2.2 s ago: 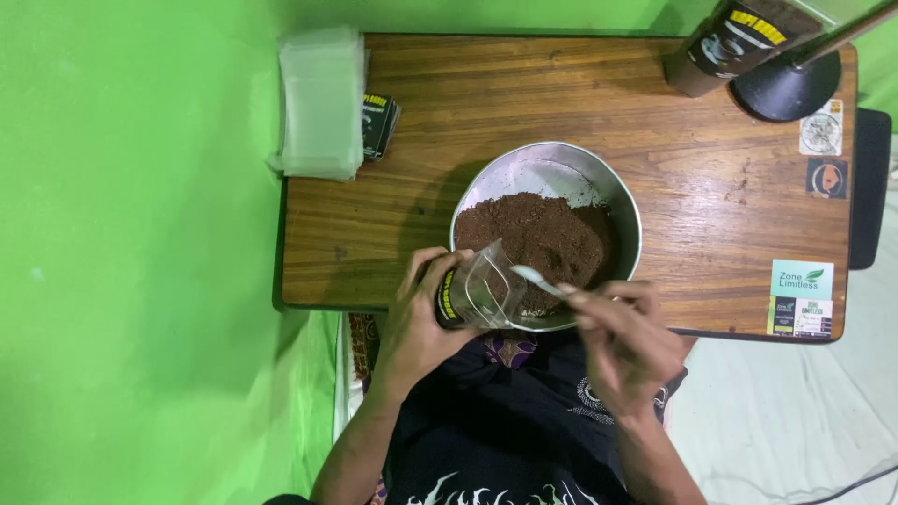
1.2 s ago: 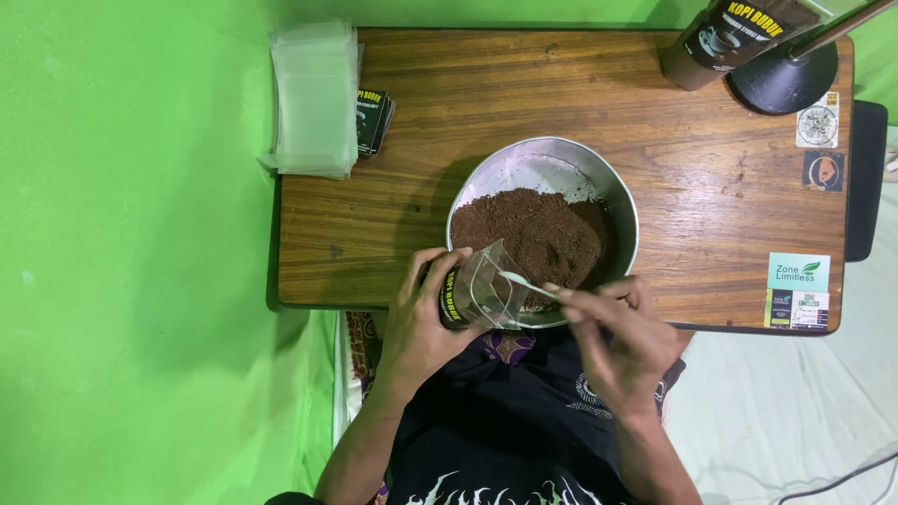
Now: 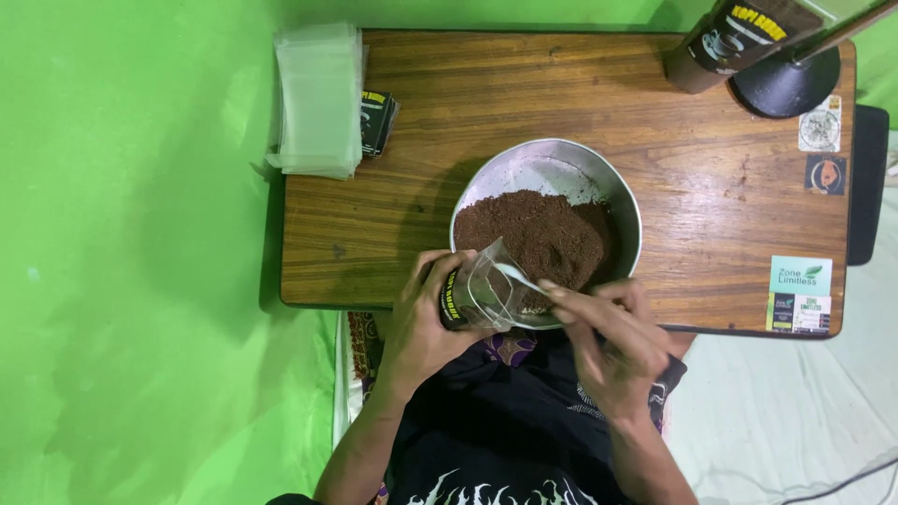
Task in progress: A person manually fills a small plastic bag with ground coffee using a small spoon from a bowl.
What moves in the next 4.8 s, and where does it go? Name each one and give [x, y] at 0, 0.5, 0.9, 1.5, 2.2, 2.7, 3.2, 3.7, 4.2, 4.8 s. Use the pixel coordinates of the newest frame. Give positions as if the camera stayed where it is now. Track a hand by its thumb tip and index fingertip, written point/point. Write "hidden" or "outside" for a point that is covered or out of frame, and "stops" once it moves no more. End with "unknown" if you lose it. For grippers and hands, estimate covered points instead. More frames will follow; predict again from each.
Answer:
small clear plastic coffee pouch with black label: [478, 290] [412, 273] [475, 288] [393, 273] [475, 289] [419, 274] [481, 285] [414, 272] [472, 288] [420, 271]
small pale green plastic spoon: [529, 283] [568, 263] [598, 273] [566, 266] [534, 295] [572, 267] [520, 298] [555, 255] [547, 284] [564, 263]
left hand: [509, 333]/[469, 253] [460, 295]/[409, 242] [489, 324]/[465, 254] [449, 293]/[400, 239] [492, 322]/[467, 253] [464, 291]/[410, 241] [495, 317]/[470, 247] [464, 292]/[410, 238] [487, 325]/[463, 252] [467, 295]/[415, 239]
right hand: [559, 304]/[559, 297] [584, 272]/[578, 262] [626, 278]/[624, 268] [581, 272]/[575, 266] [569, 306]/[567, 303] [594, 272]/[586, 266] [554, 311]/[555, 306] [569, 258]/[563, 253] [580, 296]/[579, 298] [580, 270]/[577, 264]

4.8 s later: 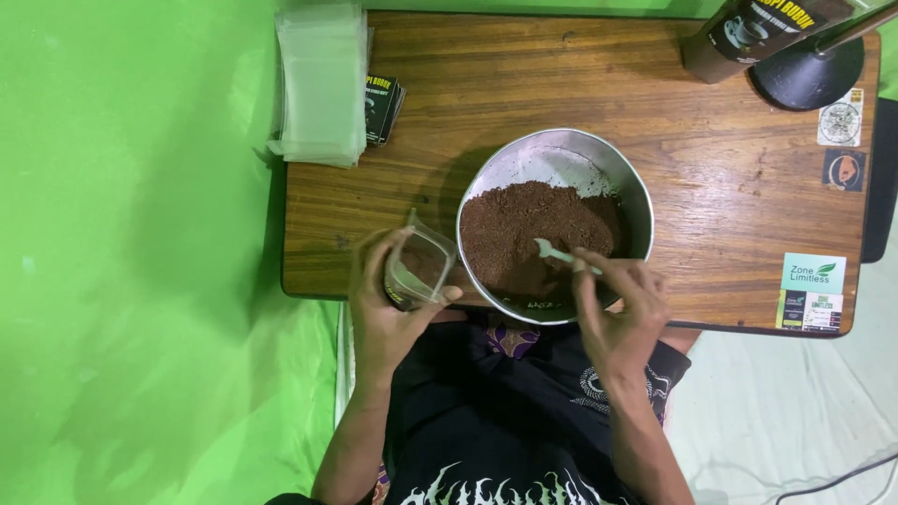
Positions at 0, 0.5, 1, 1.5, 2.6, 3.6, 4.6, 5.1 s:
small clear plastic coffee pouch with black label: [418, 267] [486, 279] [421, 264] [473, 281] [476, 282] [470, 281] [443, 275] [475, 276]
small pale green plastic spoon: [565, 257] [541, 282] [563, 258] [604, 268] [605, 271] [611, 264] [603, 256] [551, 283]
left hand: [466, 291]/[413, 234] [506, 314]/[478, 240] [471, 286]/[420, 228] [490, 318]/[462, 244] [494, 320]/[467, 245] [491, 309]/[456, 240] [482, 298]/[436, 240] [499, 309]/[461, 239]
right hand: [582, 265]/[579, 259] [578, 303]/[575, 305] [579, 268]/[577, 260] [635, 274]/[631, 264] [633, 277]/[631, 267] [639, 271]/[640, 258] [625, 259]/[629, 251] [583, 302]/[589, 293]

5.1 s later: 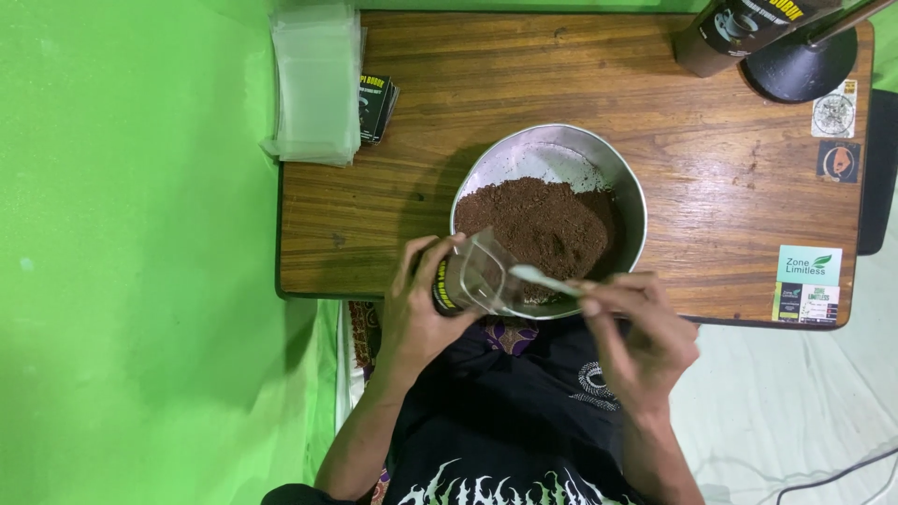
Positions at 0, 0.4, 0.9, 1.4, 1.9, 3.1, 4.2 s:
small clear plastic coffee pouch with black label: [473, 275] [407, 266] [482, 277] [434, 270] [461, 274] [468, 278] [427, 284]
small pale green plastic spoon: [549, 282] [563, 259] [599, 265] [572, 247] [597, 255] [596, 259] [570, 234]
left hand: [497, 308]/[459, 239] [455, 277]/[399, 233] [502, 312]/[470, 241] [478, 293]/[426, 232] [485, 304]/[445, 239] [488, 313]/[455, 241] [480, 278]/[430, 237]
right hand: [581, 300]/[587, 291] [579, 265]/[576, 259] [631, 272]/[626, 265] [594, 255]/[590, 247] [618, 260]/[620, 250] [624, 266]/[624, 253] [590, 240]/[589, 225]

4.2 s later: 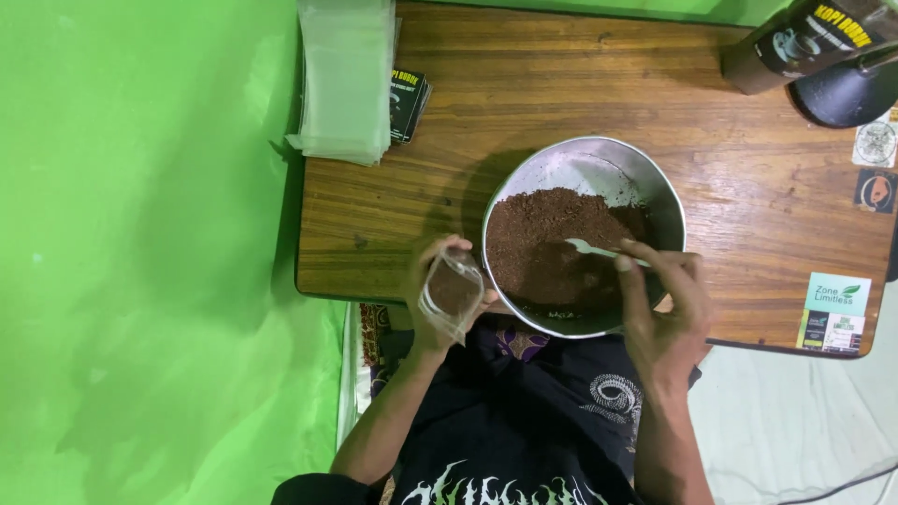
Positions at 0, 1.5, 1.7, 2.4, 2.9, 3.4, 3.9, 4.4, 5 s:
small clear plastic coffee pouch with black label: [452, 292] [448, 291] [448, 293] [500, 301] [491, 304] [474, 299] [506, 300] [410, 283] [500, 303]
small pale green plastic spoon: [605, 251] [617, 266] [609, 266] [655, 284] [623, 292] [625, 271] [545, 331] [600, 273] [563, 331]
left hand: [508, 289]/[458, 243] [499, 285]/[452, 238] [499, 288]/[452, 238] [528, 335]/[490, 256] [525, 359]/[497, 272] [514, 332]/[472, 260] [528, 327]/[497, 261] [460, 319]/[414, 245] [527, 330]/[488, 256]
right hand: [625, 258]/[627, 243] [644, 277]/[643, 269] [627, 267]/[627, 260] [685, 285]/[701, 265] [658, 315]/[669, 317] [649, 277]/[648, 270] [592, 343]/[583, 342] [620, 278]/[617, 272] [603, 344]/[606, 336]

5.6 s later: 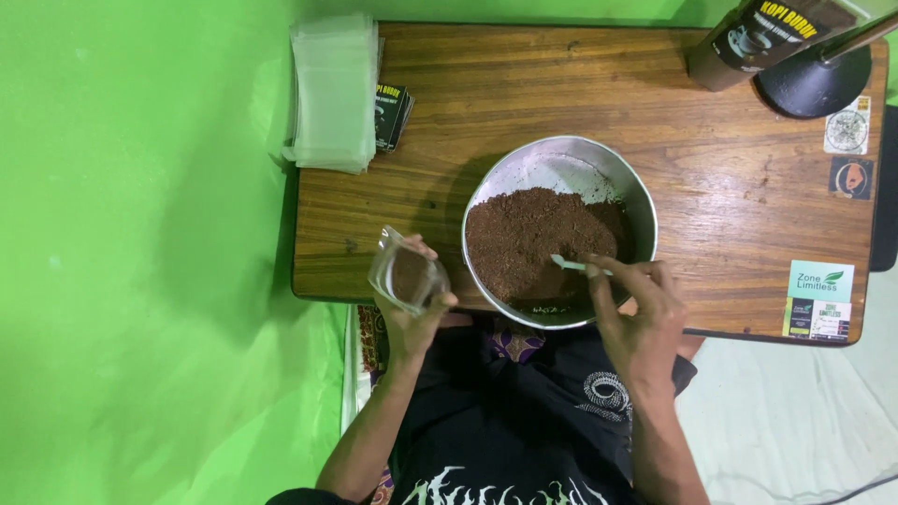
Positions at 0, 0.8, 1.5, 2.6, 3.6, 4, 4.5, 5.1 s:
small clear plastic coffee pouch with black label: [407, 274] [480, 291] [450, 283] [436, 285] [409, 273] [480, 298] [451, 290] [421, 283]
small pale green plastic spoon: [579, 267] [522, 309] [606, 261] [592, 262] [569, 267] [623, 284] [609, 267] [539, 256]
left hand: [454, 302]/[398, 246] [512, 316]/[469, 250] [493, 303]/[438, 244] [486, 306]/[432, 243] [459, 308]/[417, 239] [510, 330]/[465, 258] [496, 321]/[450, 250] [481, 301]/[429, 243]
right hand: [588, 276]/[593, 258] [559, 323]/[563, 313] [625, 260]/[629, 251] [611, 268]/[610, 260] [579, 281]/[585, 262] [654, 296]/[664, 283] [627, 279]/[640, 267] [562, 274]/[556, 276]

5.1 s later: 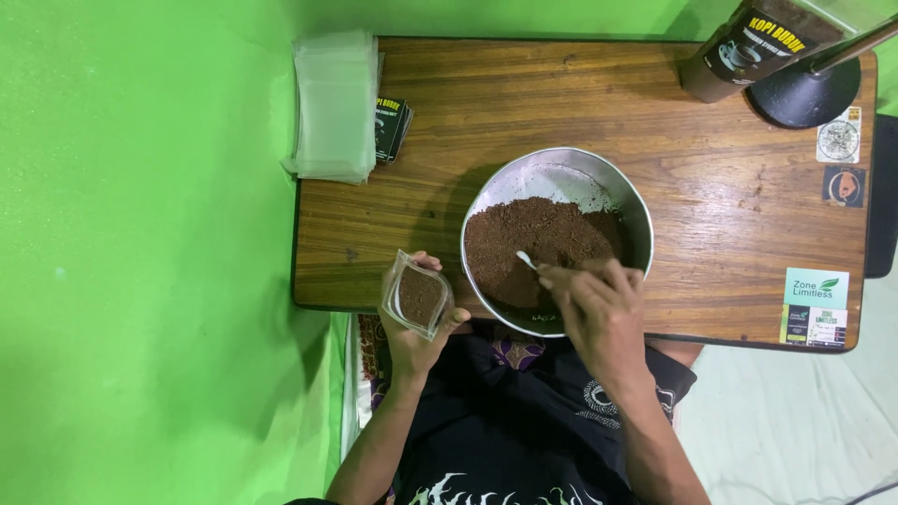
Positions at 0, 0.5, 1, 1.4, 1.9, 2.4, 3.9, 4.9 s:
small clear plastic coffee pouch with black label: [417, 295] [418, 274] [424, 278] [427, 271] [418, 268] [409, 268] [420, 273] [427, 281]
small pale green plastic spoon: [533, 265] [570, 279] [574, 259] [578, 265] [547, 272] [548, 273] [543, 261] [549, 276]
left hand: [476, 311]/[425, 254] [473, 284]/[421, 235] [477, 281]/[421, 234] [473, 273]/[425, 230] [462, 280]/[423, 227] [447, 280]/[429, 225] [460, 292]/[432, 229] [466, 297]/[435, 234]
right hand: [556, 283]/[550, 284] [572, 282]/[575, 273] [582, 261]/[589, 269] [586, 272]/[591, 277] [554, 282]/[559, 276] [553, 275]/[563, 279] [556, 272]/[551, 257] [565, 292]/[560, 280]

